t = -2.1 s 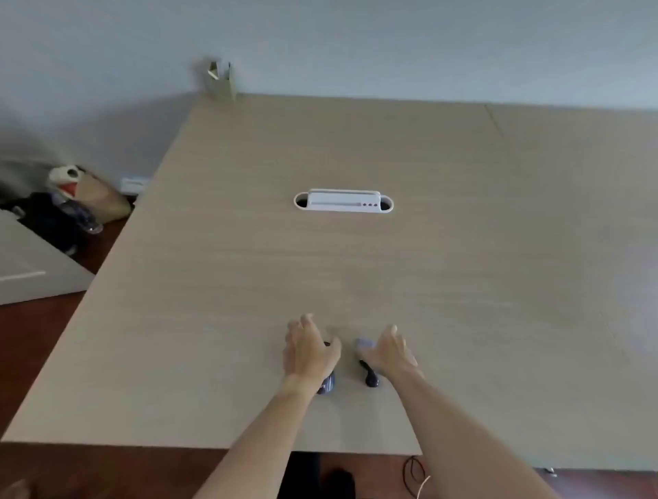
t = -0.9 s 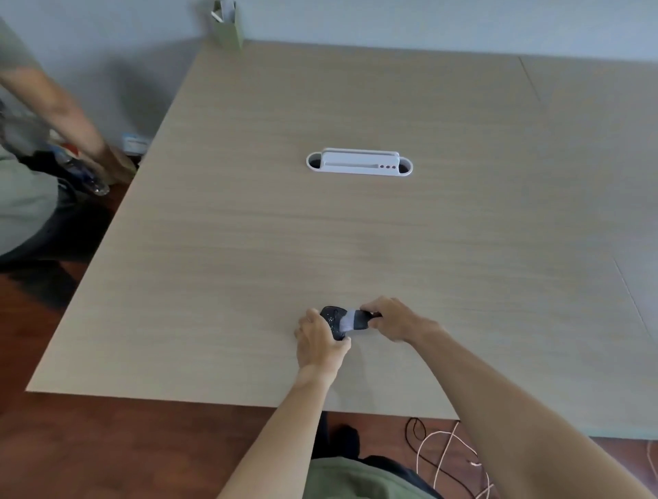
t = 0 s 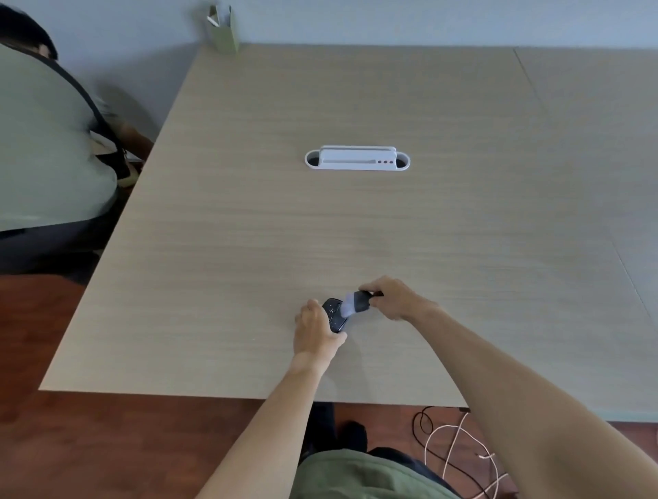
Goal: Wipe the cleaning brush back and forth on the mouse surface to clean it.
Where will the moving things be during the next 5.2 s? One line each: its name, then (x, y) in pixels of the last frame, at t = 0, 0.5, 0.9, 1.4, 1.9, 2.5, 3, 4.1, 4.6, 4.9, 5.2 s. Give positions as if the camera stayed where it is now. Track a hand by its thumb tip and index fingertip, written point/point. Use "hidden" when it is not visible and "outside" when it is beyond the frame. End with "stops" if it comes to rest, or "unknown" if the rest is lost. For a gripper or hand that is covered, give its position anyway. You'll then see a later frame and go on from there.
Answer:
black cleaning brush with pale bristles: (361, 300) (356, 312) (361, 307) (347, 301) (358, 304) (357, 310) (349, 305) (348, 300) (355, 294) (356, 295) (350, 294)
left hand: (341, 332)/(320, 312) (336, 334)/(323, 309) (332, 334)/(325, 306) (328, 336)/(326, 304) (320, 331)/(328, 301) (319, 329)/(331, 301) (318, 328)/(330, 300) (320, 322)/(325, 292) (347, 329)/(320, 294) (344, 333)/(318, 289) (338, 335)/(318, 291)
right hand: (384, 302)/(373, 308) (382, 304)/(362, 316) (383, 300)/(368, 308) (369, 297)/(354, 292) (375, 295)/(359, 295) (370, 303)/(360, 301) (369, 301)/(353, 297) (366, 297)/(353, 293) (373, 293)/(362, 289) (373, 293)/(363, 288) (368, 291)/(353, 288)

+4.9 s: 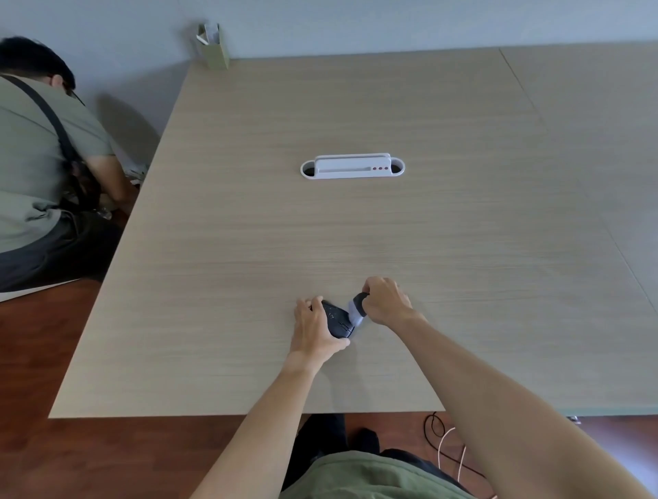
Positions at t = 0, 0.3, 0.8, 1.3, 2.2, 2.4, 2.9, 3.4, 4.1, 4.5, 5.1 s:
black computer mouse: (336, 320) (333, 320) (333, 324) (332, 320) (334, 317) (334, 319) (335, 317) (336, 316) (331, 316) (329, 307) (326, 307)
black cleaning brush with pale bristles: (360, 303) (354, 303) (342, 308) (351, 301) (354, 297) (335, 303) (359, 295) (364, 305) (357, 293) (345, 297) (349, 300)
left hand: (350, 342)/(321, 300) (345, 344)/(321, 301) (339, 346)/(323, 303) (334, 343)/(322, 290) (333, 343)/(321, 281) (333, 343)/(320, 280) (331, 341)/(328, 283) (341, 338)/(331, 296) (320, 334)/(331, 292) (346, 325)/(320, 296) (345, 325)/(315, 305)
right hand: (377, 300)/(366, 296) (372, 299)/(356, 297) (360, 302)/(345, 301) (370, 299)/(357, 294) (368, 294)/(359, 291) (351, 302)/(336, 302) (373, 296)/(367, 294) (376, 304)/(370, 301) (375, 295)/(363, 293) (365, 298)/(350, 295) (367, 301)/(354, 297)

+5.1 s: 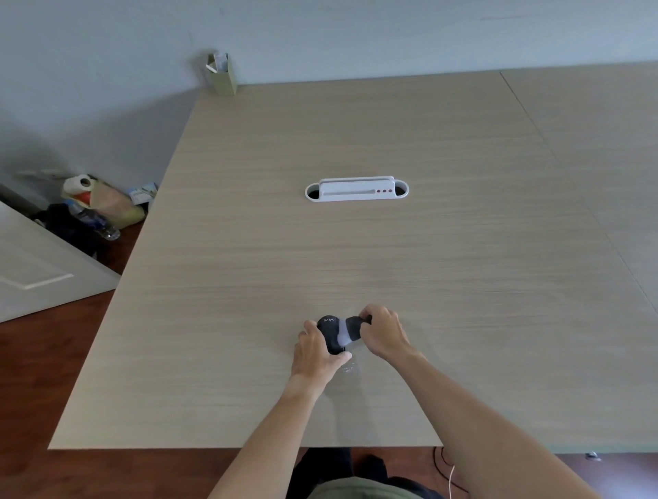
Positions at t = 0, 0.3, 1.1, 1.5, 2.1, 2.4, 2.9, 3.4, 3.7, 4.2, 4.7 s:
black cleaning brush with pale bristles: (354, 327) (350, 327) (361, 317) (352, 318) (350, 319) (345, 314) (343, 312) (353, 306) (355, 306) (346, 317) (349, 321)
left hand: (349, 354)/(319, 332) (351, 358)/(321, 335) (346, 360)/(320, 336) (344, 362)/(319, 335) (342, 363)/(321, 334) (343, 362)/(322, 333) (340, 361)/(323, 333) stops
right hand: (372, 329)/(359, 325) (366, 327)/(357, 323) (377, 320)/(365, 315) (371, 322)/(358, 319) (365, 318)/(358, 316) (361, 309)/(355, 307) (355, 304)/(351, 305) (363, 301)/(361, 302) (361, 301)/(360, 303) (355, 309)/(354, 312) (360, 310)/(357, 312)

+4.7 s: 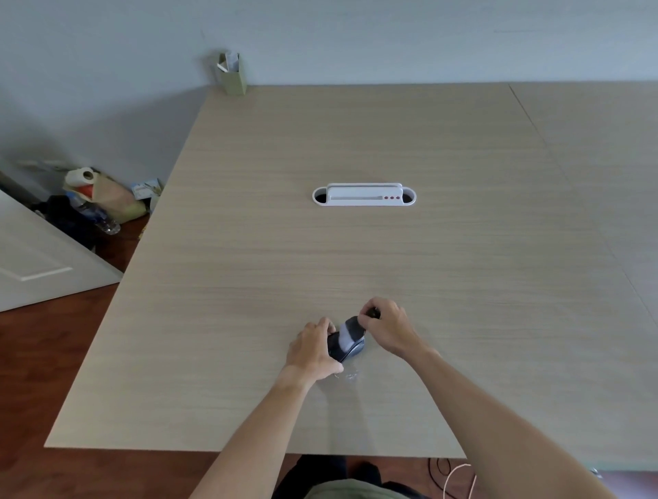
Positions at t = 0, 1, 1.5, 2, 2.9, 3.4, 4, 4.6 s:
black cleaning brush with pale bristles: (355, 327) (364, 316) (359, 341) (363, 340) (374, 328) (359, 335) (371, 338) (352, 315)
left hand: (340, 369)/(332, 334) (340, 371)/(330, 336) (335, 369)/(336, 333) (331, 365)/(335, 332) (349, 371)/(339, 330) (359, 372)/(334, 326) (358, 375)/(331, 329) (355, 376)/(324, 319)
right hand: (367, 317)/(364, 319) (367, 314)/(367, 315) (367, 332)/(365, 333) (374, 326)/(371, 330) (381, 322)/(379, 325) (366, 327)/(366, 330) (377, 327)/(375, 330) (366, 318)/(358, 314)

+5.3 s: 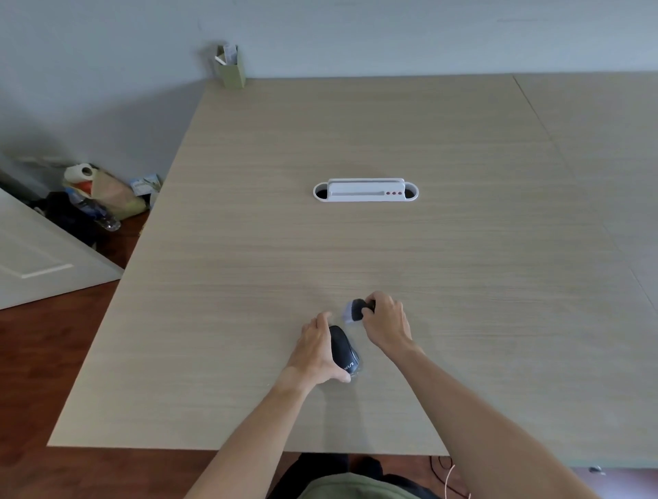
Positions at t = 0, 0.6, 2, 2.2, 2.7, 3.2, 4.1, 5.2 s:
black cleaning brush with pale bristles: (358, 309) (352, 311) (362, 327) (368, 333) (361, 337) (356, 356) (343, 325) (346, 326)
left hand: (351, 381)/(331, 316) (352, 382)/(329, 310) (344, 381)/(334, 308) (349, 379)/(338, 311) (351, 379)/(337, 313) (352, 377)/(336, 326) (347, 381)/(332, 337) (350, 383)/(334, 321)
right hand: (371, 313)/(366, 311) (367, 315)/(357, 312) (374, 330)/(372, 333) (379, 335)/(377, 335) (374, 339)/(371, 343) (372, 352)/(373, 360) (351, 314)/(360, 323) (357, 318)/(365, 330)

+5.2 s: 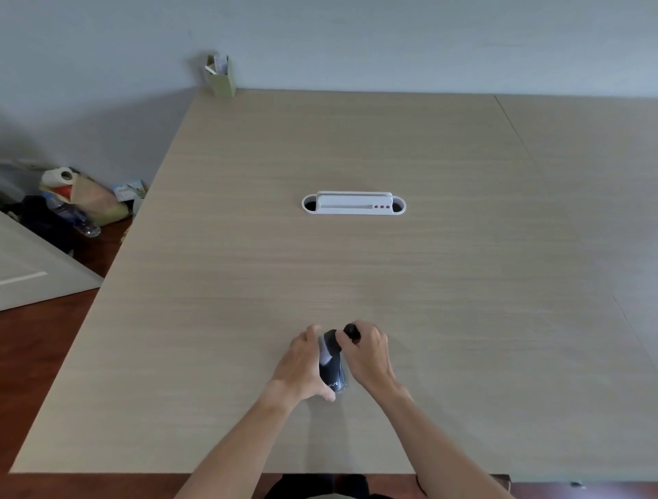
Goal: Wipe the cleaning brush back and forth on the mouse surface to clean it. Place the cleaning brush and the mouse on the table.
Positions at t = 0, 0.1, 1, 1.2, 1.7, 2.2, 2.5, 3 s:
black cleaning brush with pale bristles: (333, 342) (340, 342) (354, 357) (365, 349) (368, 360) (377, 363) stops
right hand: (344, 334)/(352, 346) (348, 333)/(355, 346) (363, 352)/(373, 366) (373, 348)/(370, 354) (371, 394)/(365, 373) (370, 406)/(373, 379) (371, 405)/(365, 391) (385, 412)/(369, 385)

